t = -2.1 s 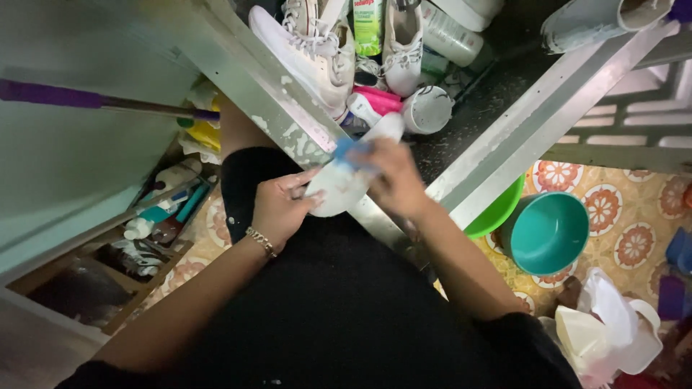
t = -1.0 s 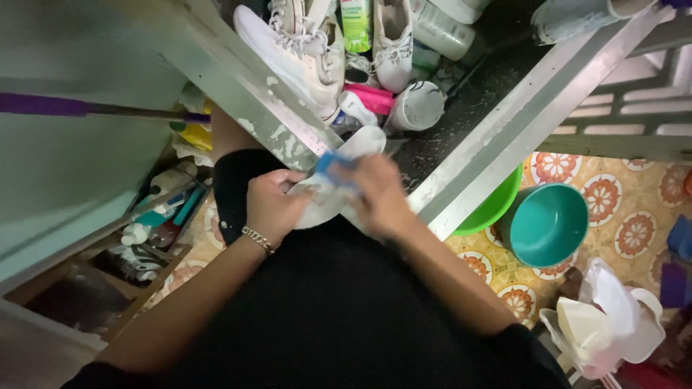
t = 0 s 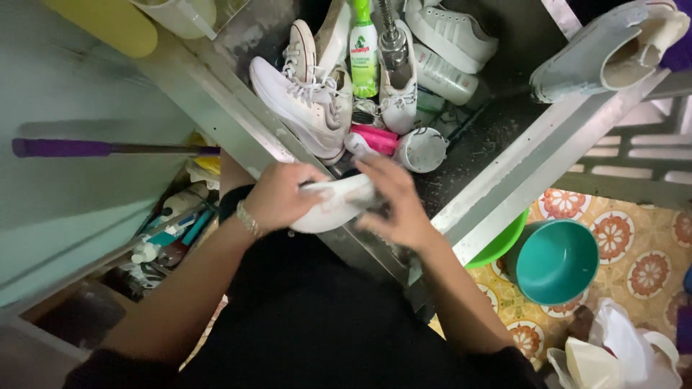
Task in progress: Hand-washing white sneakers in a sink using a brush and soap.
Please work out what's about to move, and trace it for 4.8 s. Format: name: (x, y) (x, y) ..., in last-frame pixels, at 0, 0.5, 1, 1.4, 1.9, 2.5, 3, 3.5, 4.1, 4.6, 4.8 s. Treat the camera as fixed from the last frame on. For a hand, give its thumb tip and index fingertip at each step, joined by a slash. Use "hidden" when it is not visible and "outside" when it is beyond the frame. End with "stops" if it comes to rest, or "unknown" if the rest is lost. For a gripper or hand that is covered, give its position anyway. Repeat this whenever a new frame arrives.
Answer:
white insole: (337, 202) (414, 186) (419, 194) (378, 226) hidden hidden (327, 209) (319, 212) (332, 210) (380, 234) (378, 239)
blue scrub brush: hidden hidden hidden hidden hidden hidden hidden hidden (376, 165) (397, 184) (394, 207)
white knit running sneaker: (301, 108) (295, 107) (352, 154) (342, 193) (323, 184) (317, 178) (308, 173) (303, 180) (309, 180) (359, 207) (361, 213)
left hand: (325, 198)/(328, 184) (327, 95)/(317, 83) (334, 150)/(334, 144) (336, 193)/(341, 183) (328, 178)/(335, 169) (322, 168)/(321, 162) (297, 163)/(299, 162) (310, 167)/(304, 157) (324, 172)/(326, 159) (375, 208)/(369, 204) (378, 208)/(366, 211)
right hand: (349, 227)/(351, 160) (413, 222)/(436, 177) (436, 234)/(424, 220) (410, 253)/(419, 254) (339, 200)/(346, 204) (324, 204)/(317, 197) (349, 190)/(327, 184) (368, 191)/(371, 187) (365, 181)/(379, 163) (419, 163)/(403, 169) (411, 182)/(403, 188)

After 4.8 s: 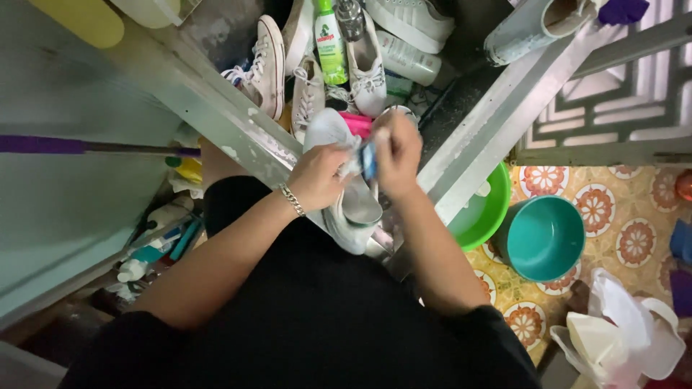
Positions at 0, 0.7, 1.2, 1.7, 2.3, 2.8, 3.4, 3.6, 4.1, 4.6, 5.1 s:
white insole: (360, 202) (366, 207) (368, 201) (366, 193) (371, 190) (384, 203) (383, 212) (383, 215) (378, 216) (378, 214) (372, 217)
blue scrub brush: (369, 160) (363, 166) (376, 142) (395, 137) (420, 130) (388, 151) (365, 185) (392, 166) (398, 162) (394, 162) (368, 179)
white knit running sneaker: (341, 178) (350, 184) (350, 182) (342, 171) (349, 167) (359, 177) (353, 175) (363, 184) (363, 183) (365, 178) (357, 180)
left hand: (356, 172)/(345, 176) (361, 179)/(356, 172) (358, 169)/(344, 175) (353, 164)/(346, 159) (347, 156)/(335, 167) (360, 169)/(361, 177) (364, 175)/(371, 174) (357, 176)/(359, 178) (363, 177)/(364, 177) (363, 171)/(365, 176) (352, 173)/(353, 180)
right hand: (381, 131)/(376, 142) (374, 137)/(370, 142) (388, 118)/(391, 117) (390, 125)/(396, 124) (438, 116)/(424, 117) (396, 126)/(395, 138) (374, 162)/(370, 163) (405, 140)/(395, 147) (411, 133)/(402, 144) (406, 133)/(397, 143) (375, 157)/(371, 159)

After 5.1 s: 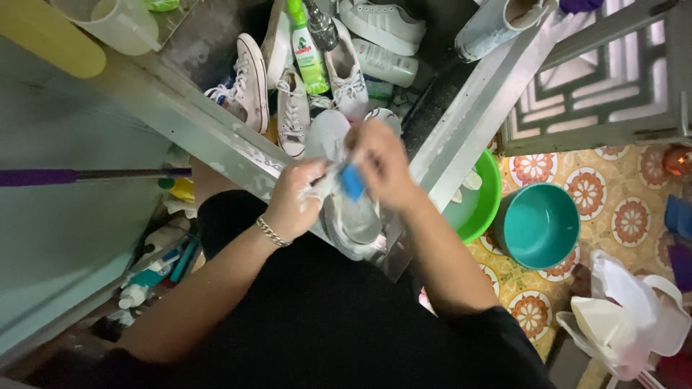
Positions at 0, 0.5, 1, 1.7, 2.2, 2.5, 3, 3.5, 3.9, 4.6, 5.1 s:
white insole: (359, 218) (344, 195) (329, 172) hidden hidden hidden hidden hidden hidden hidden hidden
blue scrub brush: (351, 182) (329, 197) hidden hidden hidden (355, 180) stops
white knit running sneaker: (342, 184) (327, 174) (297, 159) (290, 155) (294, 153) (263, 140) (247, 112) (211, 113) (210, 108) (254, 99) (242, 92)
white-handled brush with dark bristles: hidden hidden hidden hidden hidden hidden hidden hidden hidden (329, 109) (348, 84)
small white scrub brush: hidden hidden hidden hidden hidden hidden (322, 110) (319, 136) (324, 147) (334, 165) (334, 165)
left hand: (336, 178)/(339, 185) (327, 172)/(330, 181) (297, 152)/(297, 150) (302, 155)/(301, 150) (298, 158)/(292, 152) (250, 174)/(237, 167) (251, 147)/(246, 141) (228, 127)/(234, 125) (227, 121)/(241, 120) (215, 109)/(245, 107) (219, 114)/(256, 113)
right hand: (355, 161)/(353, 163) (322, 173)/(324, 173) (371, 153)/(342, 152) (329, 188)/(337, 191) (325, 204)/(338, 203) (281, 213)/(304, 206) (280, 182)/(286, 167) (323, 152)/(325, 122) (314, 127)/(322, 108) (325, 124)/(340, 121) (340, 84)/(358, 81)

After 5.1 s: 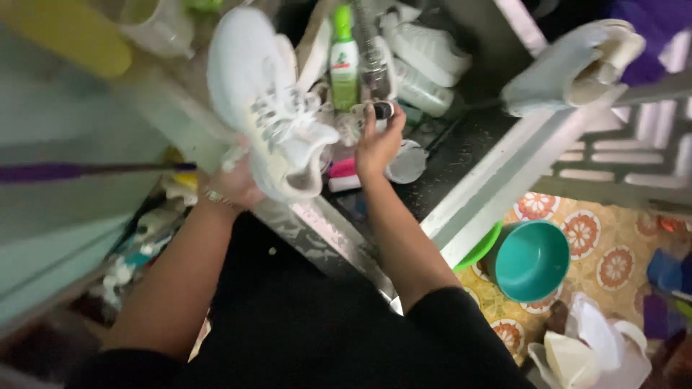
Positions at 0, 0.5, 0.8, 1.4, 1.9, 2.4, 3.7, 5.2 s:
white knit running sneaker: (268, 108) (245, 101) (232, 106) (333, 150) (357, 163) (351, 161) (373, 174) (378, 182)
white-handled brush with dark bristles: (378, 110) (373, 143) (369, 167) (358, 233) (356, 228) (355, 224) (363, 243) hidden
left hand: (240, 128)/(279, 132) (222, 123)/(251, 99) (202, 121)/(234, 100) (326, 159)/(328, 156) (356, 185)/(350, 172) (362, 178)/(355, 167) (370, 191)/(352, 176) (368, 197)/(363, 194)
right hand: (370, 109)/(389, 109) (399, 165)/(405, 163) (379, 169)/(381, 162) (364, 250)/(362, 235) (376, 227)/(384, 225) (349, 236)/(350, 231) (370, 250)/(366, 240) (380, 232)/(393, 240)

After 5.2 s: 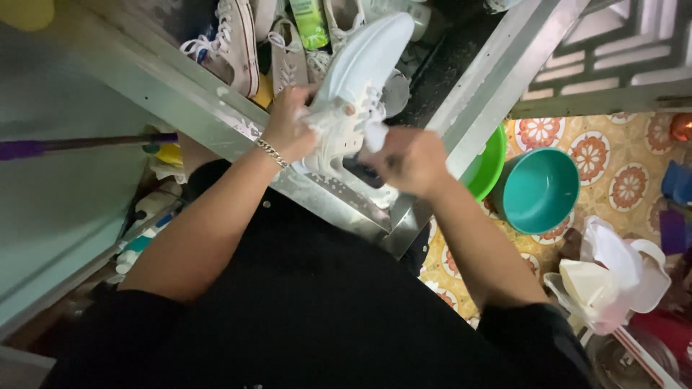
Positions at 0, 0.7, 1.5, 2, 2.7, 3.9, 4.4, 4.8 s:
white knit running sneaker: (351, 99) (355, 101) (356, 92) (348, 106) (355, 105) (277, 64) (297, 66) (304, 70)
white-handled brush with dark bristles: hidden (367, 160) (366, 162) (362, 165) (358, 169) (389, 86) (385, 80) (356, 104)
left hand: (344, 118)/(339, 117) (344, 119)/(337, 122) (326, 118)/(322, 90) (346, 106)/(338, 119) (348, 116)/(338, 92) (237, 53)/(274, 62) (282, 65)/(299, 76) (293, 72)/(307, 83)
right hand: (363, 155)/(378, 162) (365, 160)/(381, 161) (359, 168)/(362, 164) (369, 157)/(375, 176) (369, 160)/(349, 178) (396, 94)/(399, 84) (395, 88)/(398, 83) (350, 110)/(361, 114)

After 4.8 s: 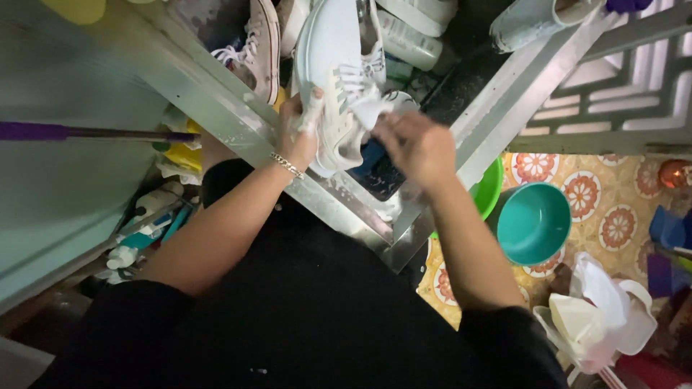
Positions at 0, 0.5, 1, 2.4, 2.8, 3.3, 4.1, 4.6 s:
white knit running sneaker: (333, 86) (348, 96) (349, 98) (339, 120) (323, 161) (308, 176) (346, 193) (345, 188)
white-handled brush with dark bristles: (376, 121) hidden hidden (392, 136) (364, 137) (408, 172) (392, 174) (360, 178)
left hand: (324, 86)/(332, 99) (344, 96)/(339, 121) (330, 93)/(332, 121) (325, 124)/(324, 124) (339, 190)/(337, 167) (343, 202)/(345, 184) (382, 192)/(357, 194) (373, 181)/(355, 183)
right hand: (371, 126)/(380, 131) (350, 166)/(365, 174) (358, 149)/(374, 170) (363, 165)/(370, 163) (365, 173)/(368, 169) (417, 187)/(420, 182) (393, 186)/(401, 173) (361, 185)/(376, 174)

